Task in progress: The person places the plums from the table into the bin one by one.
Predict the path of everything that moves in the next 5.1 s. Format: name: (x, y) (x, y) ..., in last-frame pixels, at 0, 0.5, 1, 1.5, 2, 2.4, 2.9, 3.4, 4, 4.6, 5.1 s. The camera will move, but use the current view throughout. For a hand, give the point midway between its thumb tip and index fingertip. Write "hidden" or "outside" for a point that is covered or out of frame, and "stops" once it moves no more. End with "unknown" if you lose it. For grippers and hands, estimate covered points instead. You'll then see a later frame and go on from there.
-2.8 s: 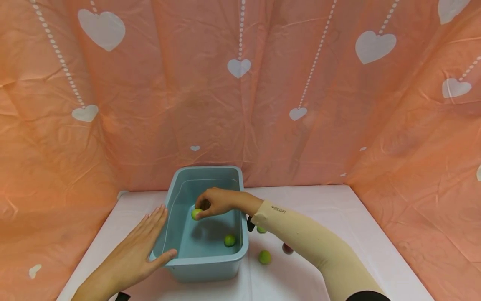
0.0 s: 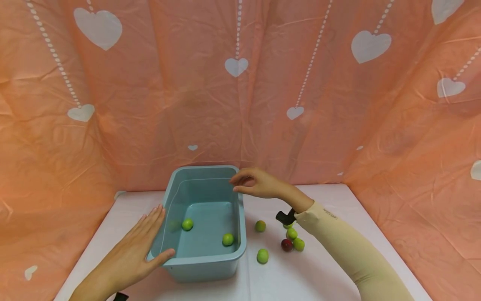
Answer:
green plum: (260, 226) (260, 226) (260, 226) (260, 226) (260, 226) (259, 226) (259, 226) (258, 225) (258, 223) (257, 214) (256, 204)
right hand: (229, 188) (244, 189) (253, 201) (256, 215) (258, 222) (258, 225) (257, 225) (258, 225) (258, 223) (256, 215) (254, 206)

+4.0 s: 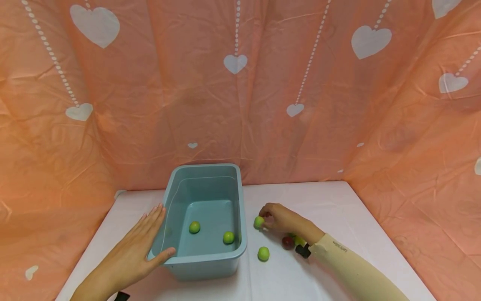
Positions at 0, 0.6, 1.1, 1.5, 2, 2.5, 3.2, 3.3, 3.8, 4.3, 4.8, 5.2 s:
green plum: (259, 222) (257, 212) (256, 202) (256, 197) (255, 190) (250, 184) (237, 181) (235, 181) (226, 183) (219, 186) (211, 188) (207, 191)
right hand: (259, 221) (257, 214) (255, 204) (254, 200) (254, 193) (250, 188) (236, 183) (234, 184) (224, 185) (215, 187) (209, 191) (204, 193)

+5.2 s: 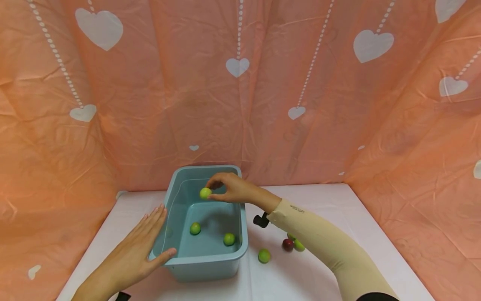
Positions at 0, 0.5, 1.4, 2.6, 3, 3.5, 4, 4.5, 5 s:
green plum: (205, 193) (201, 199) (196, 204) (224, 202) stops
right hand: (205, 195) (200, 201) (195, 206) (200, 211) (196, 205) (199, 199) (209, 193) (223, 192) (241, 195)

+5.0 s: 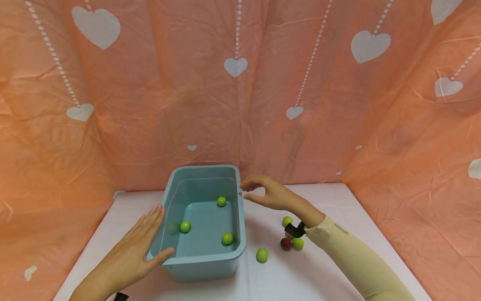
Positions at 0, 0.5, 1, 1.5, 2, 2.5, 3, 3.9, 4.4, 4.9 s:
green plum: (262, 255) (262, 255) (262, 255) (262, 255) (262, 255) (262, 254) (262, 253) (263, 226) (261, 209) (254, 197)
right hand: (240, 194) (257, 208) (262, 226) (265, 242) (262, 251) (259, 254) (259, 254) (261, 228) (258, 212) (252, 199)

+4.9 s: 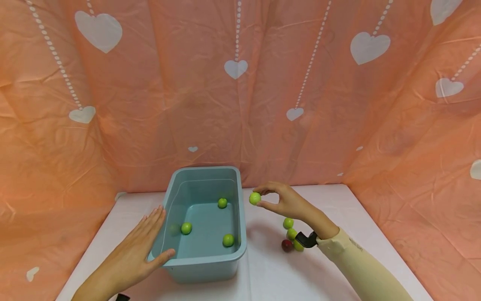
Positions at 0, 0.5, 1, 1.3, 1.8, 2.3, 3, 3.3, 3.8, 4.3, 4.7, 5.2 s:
green plum: (255, 198) (243, 194) (231, 193) (226, 194) (215, 198) (208, 200) (201, 203) (200, 206) (199, 210) (198, 210) (198, 212) (195, 236)
right hand: (253, 200) (240, 195) (229, 195) (223, 196) (213, 199) (206, 202) (199, 205) (197, 208) (196, 212) (195, 213) (196, 214) (195, 209)

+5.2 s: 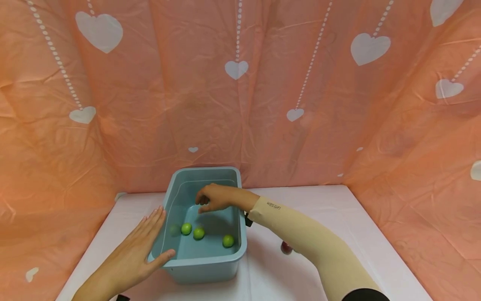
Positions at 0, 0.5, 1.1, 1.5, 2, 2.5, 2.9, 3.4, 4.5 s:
right hand: (195, 209) (205, 199) (223, 193) (239, 194) (257, 202) (273, 207) (283, 211) (286, 218) (285, 225)

